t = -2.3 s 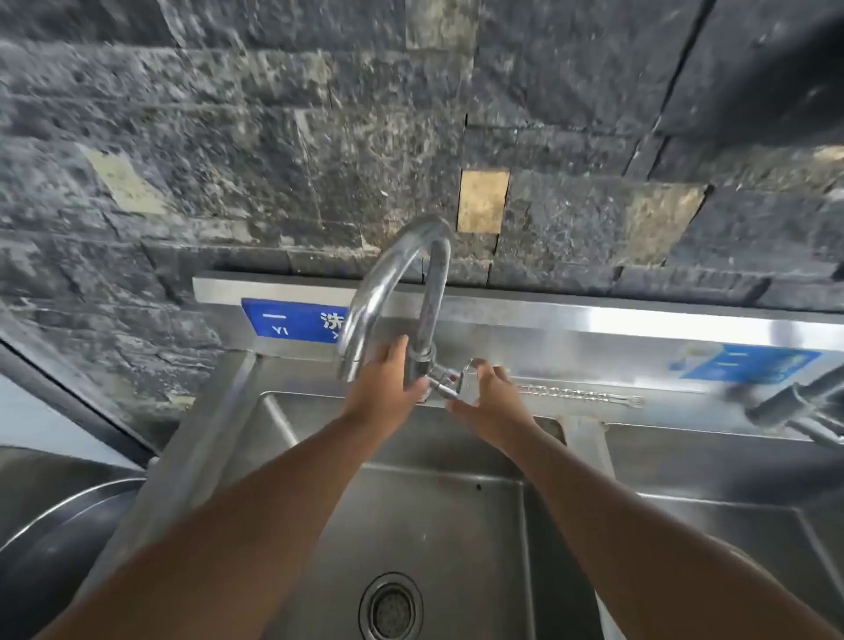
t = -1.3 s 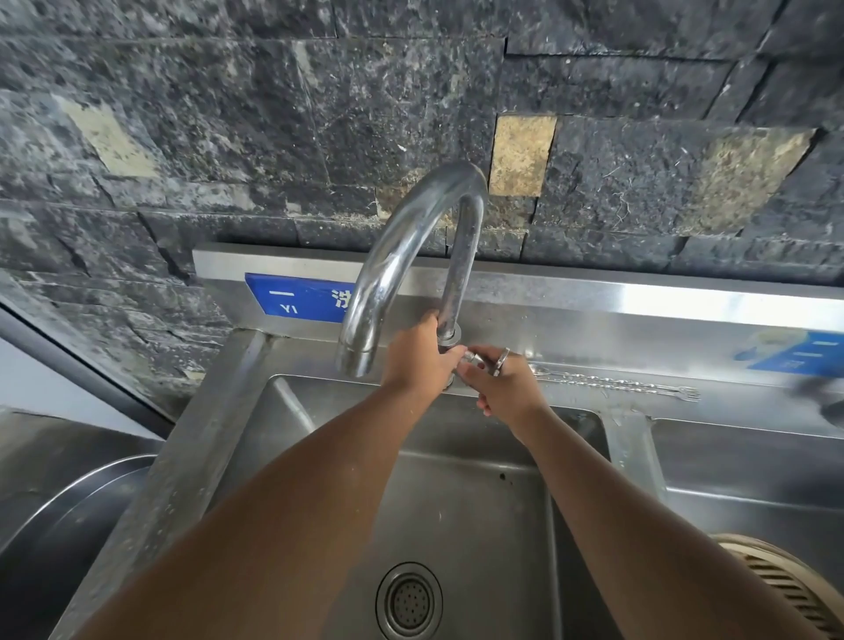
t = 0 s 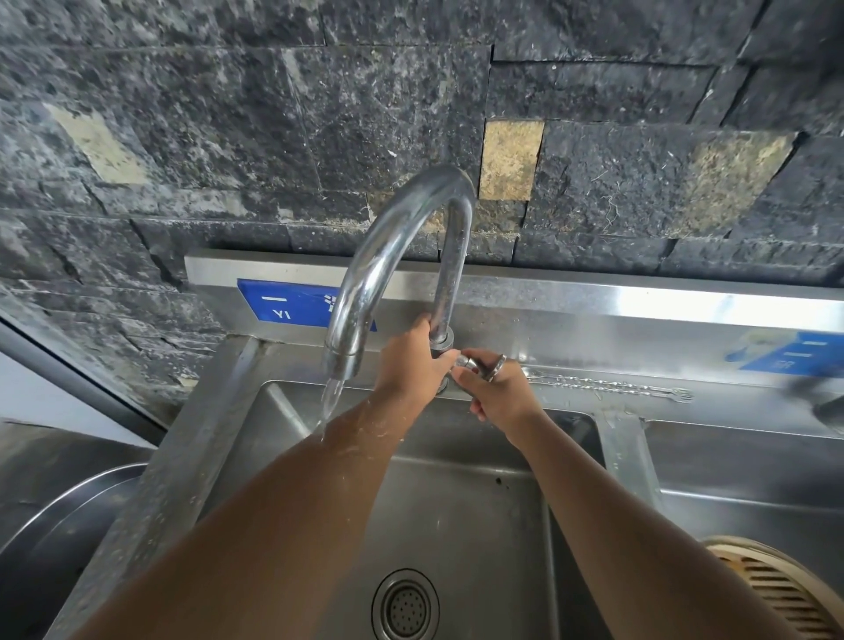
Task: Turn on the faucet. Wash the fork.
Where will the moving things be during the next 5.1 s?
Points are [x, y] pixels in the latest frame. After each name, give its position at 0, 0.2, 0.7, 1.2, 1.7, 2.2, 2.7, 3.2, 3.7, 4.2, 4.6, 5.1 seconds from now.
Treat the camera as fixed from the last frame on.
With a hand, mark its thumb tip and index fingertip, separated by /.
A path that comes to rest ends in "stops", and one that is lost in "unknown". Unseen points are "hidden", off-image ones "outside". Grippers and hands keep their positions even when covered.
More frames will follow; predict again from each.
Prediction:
twisted metal bar spoon with fork end: [600, 387] [600, 387] [600, 387] [600, 387] [610, 384] [594, 384] [607, 406] [384, 566] outside [209, 636] outside outside
left hand: [457, 349]/[436, 328] [456, 350]/[436, 332] [450, 359]/[439, 341] [479, 419]/[445, 398] [508, 385]/[469, 407] [517, 388]/[470, 412] [494, 429]/[492, 431] [392, 498]/[407, 481] [325, 490]/[341, 505] [306, 516]/[324, 543] [296, 537]/[317, 560] [321, 517]/[341, 533]
right hand: [453, 368]/[454, 352] [454, 368]/[454, 355] [459, 390]/[477, 354] [592, 388]/[584, 374] [624, 387]/[603, 373] [615, 379]/[595, 378] [626, 422]/[603, 405] [425, 539]/[412, 510] [364, 517]/[370, 541] [324, 509]/[325, 459] [329, 474]/[299, 479] [347, 438]/[316, 447]

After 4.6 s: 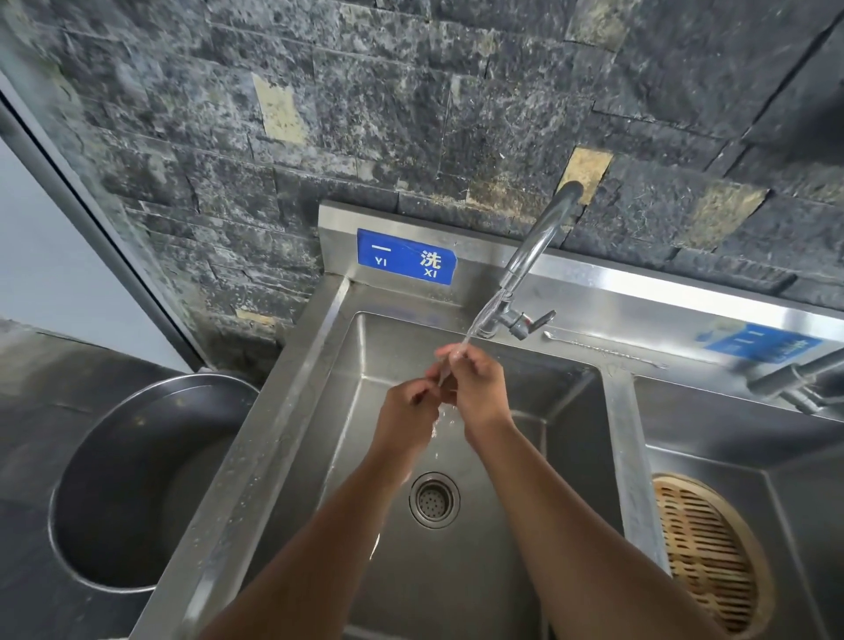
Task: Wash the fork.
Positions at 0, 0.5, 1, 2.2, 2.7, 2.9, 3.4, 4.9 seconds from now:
twisted metal bar spoon with fork end: [425, 433] [438, 432] [430, 439] [461, 388] [466, 374] [463, 369] [465, 369] [474, 342]
left hand: [433, 392]/[447, 406] [453, 380]/[468, 389] [439, 407]/[444, 409] [469, 331]/[476, 357] [450, 371]/[460, 385] [440, 379]/[451, 397] [443, 386]/[449, 408] [442, 380]/[448, 406]
right hand: [455, 359]/[437, 358] [468, 338]/[453, 338] [441, 371]/[445, 338] [478, 330]/[461, 332] [474, 313]/[463, 321] [469, 310]/[459, 322] [482, 305]/[468, 311] [498, 271]/[495, 267]

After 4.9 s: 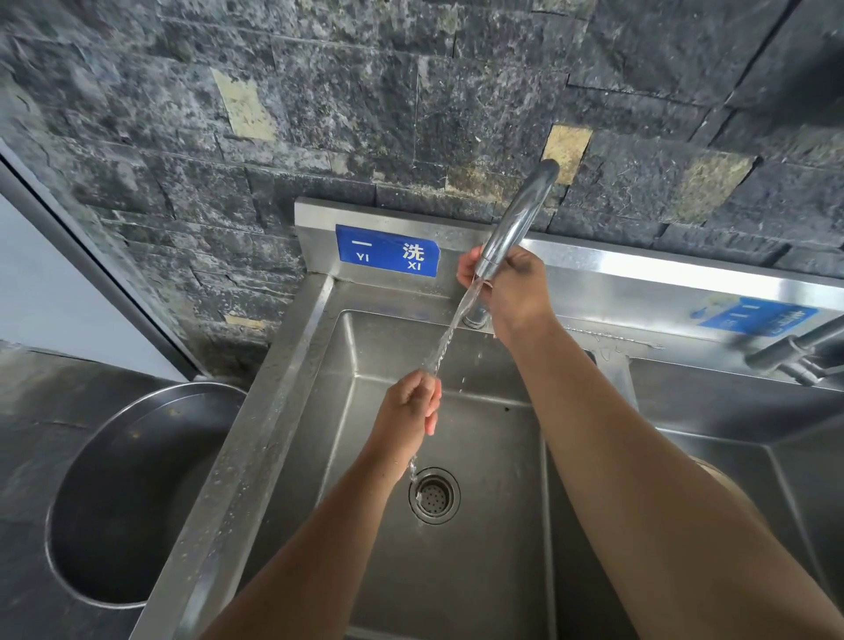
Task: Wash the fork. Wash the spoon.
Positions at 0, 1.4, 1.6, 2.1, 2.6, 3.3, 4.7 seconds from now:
twisted metal bar spoon with fork end: [448, 337] [439, 404] [490, 412] [657, 427] [644, 418] [637, 413] [636, 412]
left hand: [427, 376]/[434, 403] [433, 412]/[435, 435] [487, 429]/[496, 439] [646, 444]/[657, 443] [636, 428]/[638, 438] [632, 426]/[636, 437] [568, 357]/[556, 328]
right hand: [478, 260]/[472, 255] [437, 368]/[435, 371] [491, 382]/[496, 389] [642, 387]/[648, 395] [630, 388]/[636, 395] [625, 379]/[632, 394] [605, 331]/[595, 323]

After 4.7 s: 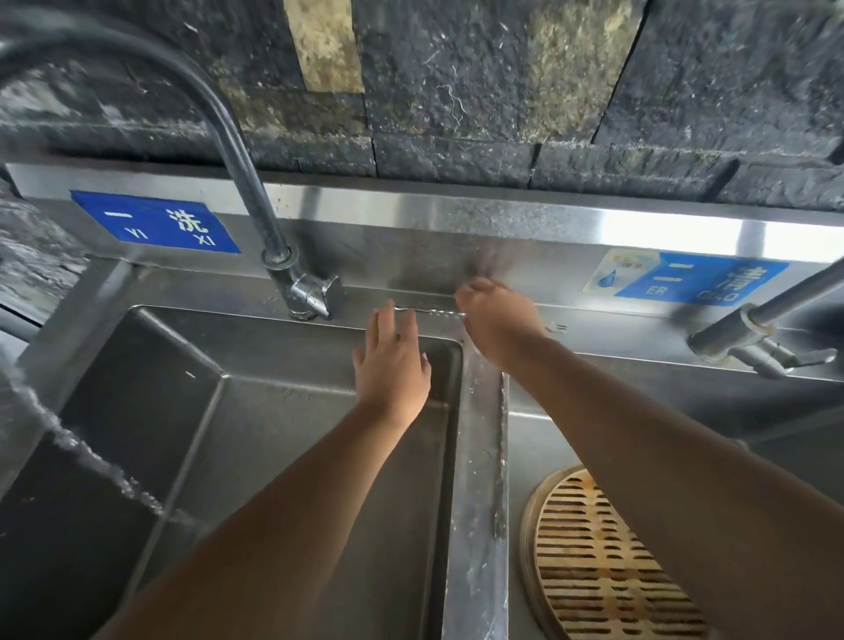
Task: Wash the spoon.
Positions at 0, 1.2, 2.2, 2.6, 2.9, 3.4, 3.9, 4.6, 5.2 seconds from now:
twisted metal bar spoon with fork end: [459, 314] [355, 449] [69, 584] [80, 572] [76, 583] [88, 566] [94, 548] [108, 508] [110, 455]
left hand: [421, 354]/[406, 314] [286, 433]/[300, 430] [98, 477]/[82, 499] [87, 486]/[91, 495] [78, 483]/[65, 504] [65, 501]/[80, 505] [75, 495]/[72, 501] [84, 441]/[78, 450] [51, 369]/[42, 415]
right hand: [476, 314]/[464, 303] [349, 465]/[348, 441] [87, 458]/[54, 438] [111, 423]/[65, 437] [80, 446]/[69, 432] [102, 411]/[73, 420] [90, 407]/[77, 413] [113, 382]/[82, 401] [116, 351]/[85, 373]

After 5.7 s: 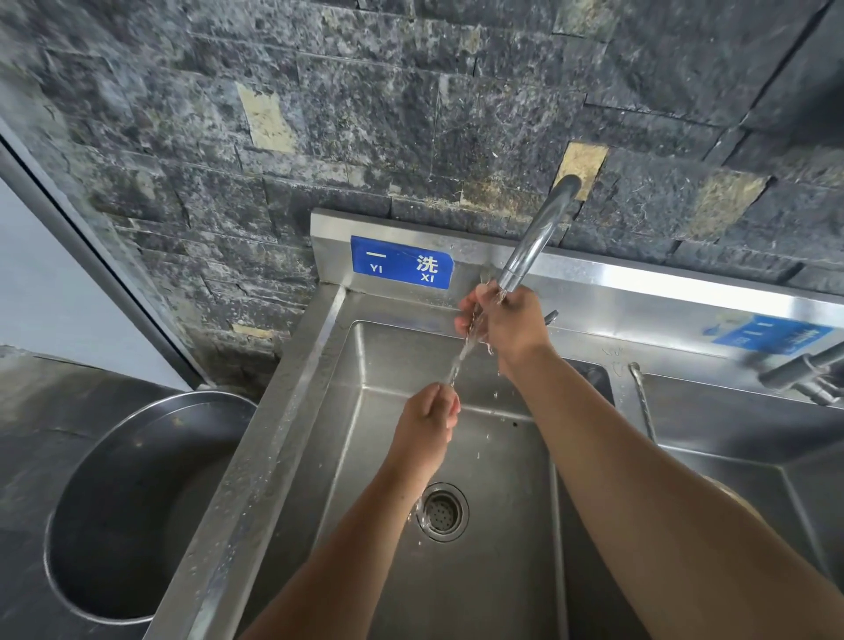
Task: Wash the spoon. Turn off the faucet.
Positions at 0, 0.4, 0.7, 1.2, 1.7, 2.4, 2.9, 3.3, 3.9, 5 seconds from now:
twisted metal bar spoon with fork end: [455, 373] [467, 362] [464, 361] [459, 367] [458, 372] [457, 394] [513, 421] [626, 428] [640, 421] [627, 420]
left hand: [442, 394]/[452, 416] [452, 392]/[467, 406] [448, 396]/[464, 411] [446, 407]/[468, 396] [443, 424]/[454, 429] [440, 443]/[447, 458] [506, 450]/[508, 456] [621, 459]/[623, 465] [645, 454]/[643, 455] [632, 443]/[632, 449]
right hand: [483, 287]/[471, 301] [497, 284]/[479, 282] [477, 318]/[463, 324] [451, 387]/[432, 404] [458, 361]/[449, 381] [475, 339]/[461, 346] [525, 356]/[507, 363] [629, 371]/[628, 377] [636, 387]/[646, 397] [617, 379]/[624, 383]

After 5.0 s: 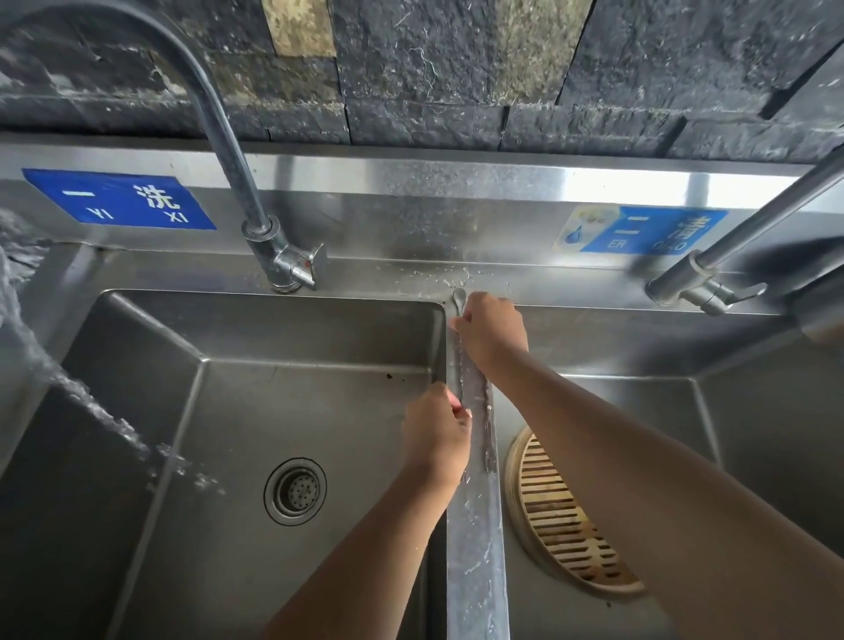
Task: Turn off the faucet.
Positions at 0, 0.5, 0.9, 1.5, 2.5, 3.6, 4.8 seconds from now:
twisted metal bar spoon with fork end: [460, 373] [453, 354] stops
left hand: [460, 403]/[461, 411] [384, 350]/[375, 360] [264, 256]/[235, 245] [283, 245]/[270, 229] [288, 244]/[263, 228] [289, 248]/[261, 228] [290, 248]/[268, 229]
right hand: [457, 319]/[468, 322] [417, 282]/[423, 292] [312, 293]/[341, 257] [304, 271]/[307, 251] [304, 264]/[315, 253] [302, 260]/[317, 254] [298, 264]/[319, 259]

